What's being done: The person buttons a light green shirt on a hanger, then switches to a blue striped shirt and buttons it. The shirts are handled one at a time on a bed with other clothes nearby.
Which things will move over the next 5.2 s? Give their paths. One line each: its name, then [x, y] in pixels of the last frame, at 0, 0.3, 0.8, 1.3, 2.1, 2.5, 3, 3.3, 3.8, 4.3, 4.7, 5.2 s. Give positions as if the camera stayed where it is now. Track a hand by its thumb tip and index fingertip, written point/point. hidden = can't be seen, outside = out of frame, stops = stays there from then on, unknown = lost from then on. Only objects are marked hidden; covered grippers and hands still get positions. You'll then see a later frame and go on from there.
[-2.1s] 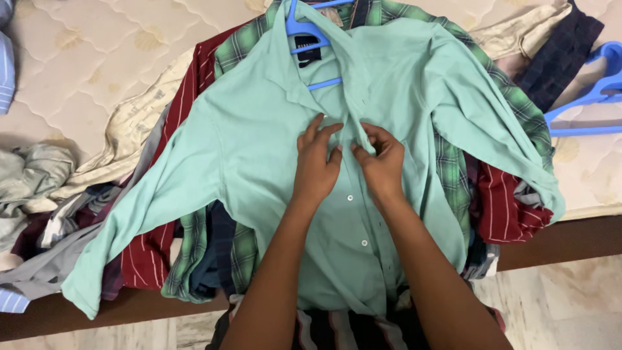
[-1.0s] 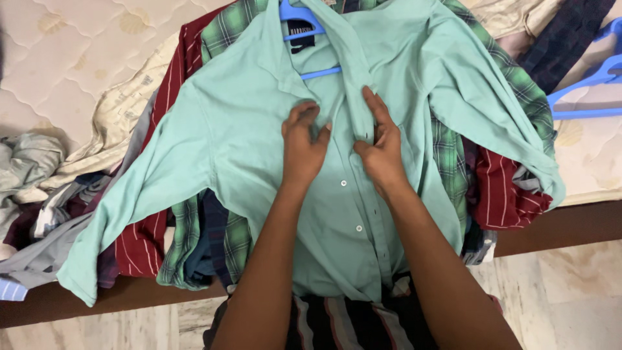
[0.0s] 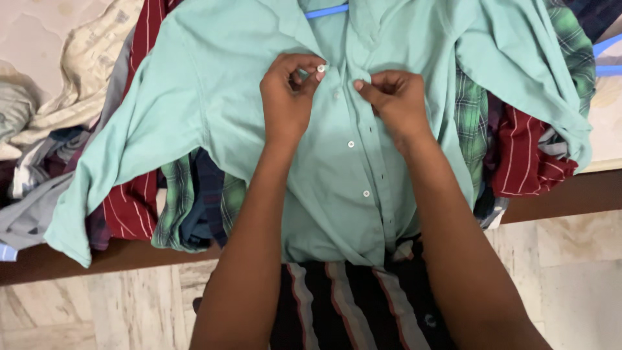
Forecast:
light green button-up shirt: [336, 110] [333, 109] [339, 106] [340, 108] [340, 117] [339, 118] stops
left hand: [324, 70]/[322, 61] [313, 81]/[310, 70] [331, 78]/[332, 70] [341, 68]/[337, 62] [346, 72]/[339, 67] [344, 73]/[337, 70] [347, 71]/[342, 67] [348, 74]/[343, 69] [343, 74]/[345, 68] [345, 75]/[345, 66] [343, 81]/[357, 45] [340, 87]/[360, 56]
right hand: [356, 83]/[362, 89] [361, 75]/[360, 79] [346, 78]/[356, 75] [351, 71]/[356, 66] [351, 72]/[359, 74] [352, 74]/[352, 70] [359, 72]/[360, 70] [357, 74]/[364, 78] [355, 75]/[355, 71] [351, 76]/[359, 76] [350, 83]/[359, 79] [349, 88]/[355, 78]

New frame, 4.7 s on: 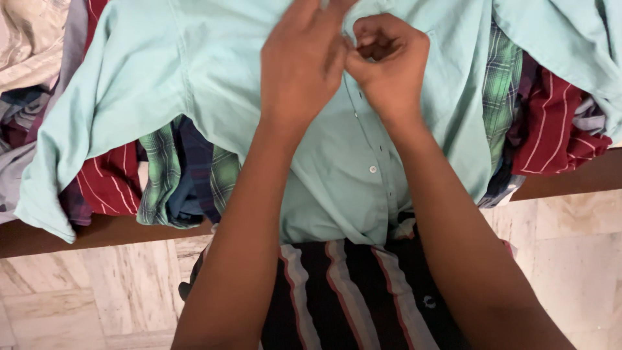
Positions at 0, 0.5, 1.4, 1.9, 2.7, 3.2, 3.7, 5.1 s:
light green button-up shirt: [341, 89] [337, 88] [335, 76] [332, 75] [332, 73] [342, 67] [345, 70] [343, 76]
left hand: [337, 40]/outside [333, 47]/[356, 7] [330, 36]/[333, 26] [324, 21]/[334, 2] [329, 13]/[329, 10] outside [347, 55]/[342, 36] [348, 40]/[332, 30]
right hand: [344, 41]/[355, 37] [343, 48]/[351, 35] [350, 34]/[354, 18] [350, 33]/[352, 21] [346, 38]/[348, 28] outside unknown

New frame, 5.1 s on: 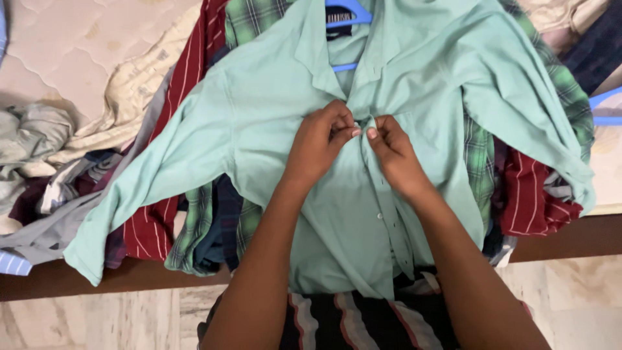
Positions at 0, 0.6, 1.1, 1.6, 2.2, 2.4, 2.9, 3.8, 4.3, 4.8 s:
left hand: [360, 129]/[348, 122] [360, 131]/[355, 124] [361, 130]/[357, 123] [359, 127]/[355, 121] [358, 126]/[355, 121] [357, 127]/[356, 121] [356, 121]/[360, 100] [365, 117]/[361, 114] [361, 116]/[364, 111] [361, 119]/[362, 117]
right hand: [369, 130]/[368, 135] [380, 113]/[387, 114] [370, 122]/[373, 120] [366, 127]/[365, 122] [365, 128]/[364, 120] [364, 130]/[366, 123] [365, 126]/[370, 119] [372, 121]/[374, 111] [373, 124]/[374, 118] [372, 126]/[372, 121]

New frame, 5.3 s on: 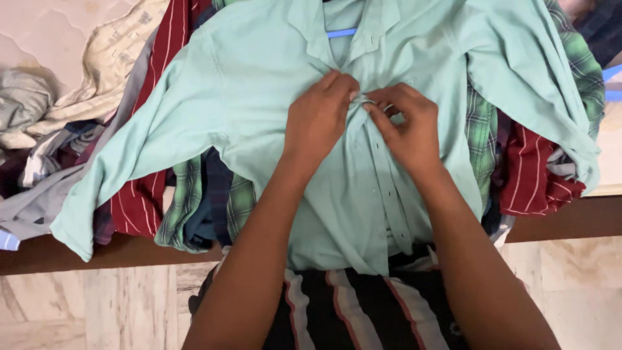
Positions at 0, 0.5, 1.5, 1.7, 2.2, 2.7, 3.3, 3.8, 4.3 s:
light green button-up shirt: [348, 124] [351, 103] [356, 108] [349, 109] [358, 104] [359, 102] [358, 104] [357, 106] [358, 113]
left hand: [355, 90]/[353, 88] [357, 152]/[351, 148] [365, 123]/[358, 118] [376, 117]/[367, 111] [383, 128]/[367, 121] [371, 129]/[364, 123] [375, 127]/[369, 124] [374, 124]/[368, 120] [378, 128]/[370, 127]
right hand: [371, 104]/[371, 95] [388, 119]/[390, 120] [378, 123]/[388, 115] [385, 116]/[390, 114] [402, 112]/[403, 108] [406, 130]/[406, 125] [381, 123]/[387, 121] [382, 123]/[388, 121] [385, 127]/[388, 120]

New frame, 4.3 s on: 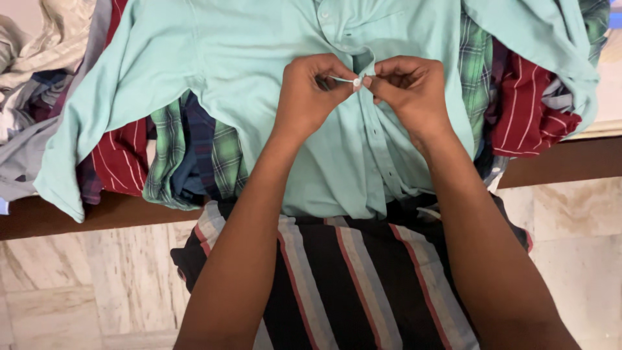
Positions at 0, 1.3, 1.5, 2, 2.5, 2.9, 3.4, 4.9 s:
light green button-up shirt: [338, 67] [348, 91] [351, 92] [351, 94] [354, 95] [355, 96] [351, 98] [348, 77]
left hand: [358, 81]/[351, 81] [356, 77]/[354, 73] [357, 78]/[354, 74] [355, 79]/[357, 73] [351, 69]/[357, 48] [353, 76]/[368, 54] [359, 76]/[353, 70] [352, 61]/[338, 57]
right hand: [367, 81]/[370, 74] [366, 77]/[368, 73] [365, 77]/[369, 71] [362, 78]/[367, 74] [362, 78]/[368, 72] [365, 75]/[372, 69] [366, 70]/[369, 65] [366, 64]/[370, 53]

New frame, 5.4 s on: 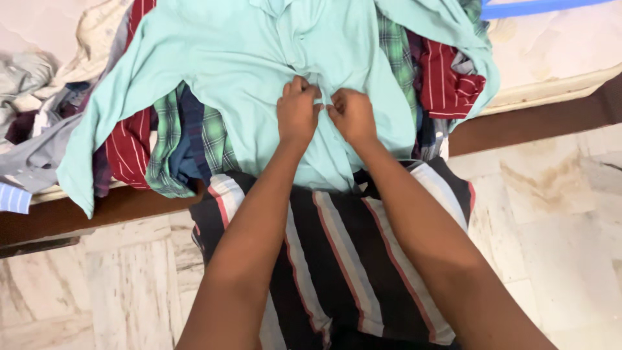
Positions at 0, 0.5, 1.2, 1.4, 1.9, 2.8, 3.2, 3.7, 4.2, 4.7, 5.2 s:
light green button-up shirt: [304, 62] [292, 82] [294, 105] [296, 105] [295, 105] [296, 106] [304, 111] [301, 105] stops
left hand: [321, 109]/[318, 95] [309, 119]/[304, 114] [306, 138]/[301, 132] [308, 138]/[302, 132] [305, 136]/[299, 131] [305, 139]/[302, 134] [302, 136]/[308, 120] [316, 126]/[314, 123] [317, 119]/[316, 117] [317, 148]/[319, 136] [314, 138]/[315, 131]
right hand: [327, 108]/[334, 102] [328, 118]/[330, 119] [315, 132]/[319, 132] [312, 133]/[313, 132] [311, 134]/[308, 131] [307, 138]/[311, 134] [311, 134]/[314, 129] [322, 129]/[323, 124] [324, 128]/[324, 123] [334, 135]/[343, 135] [342, 130]/[344, 129]

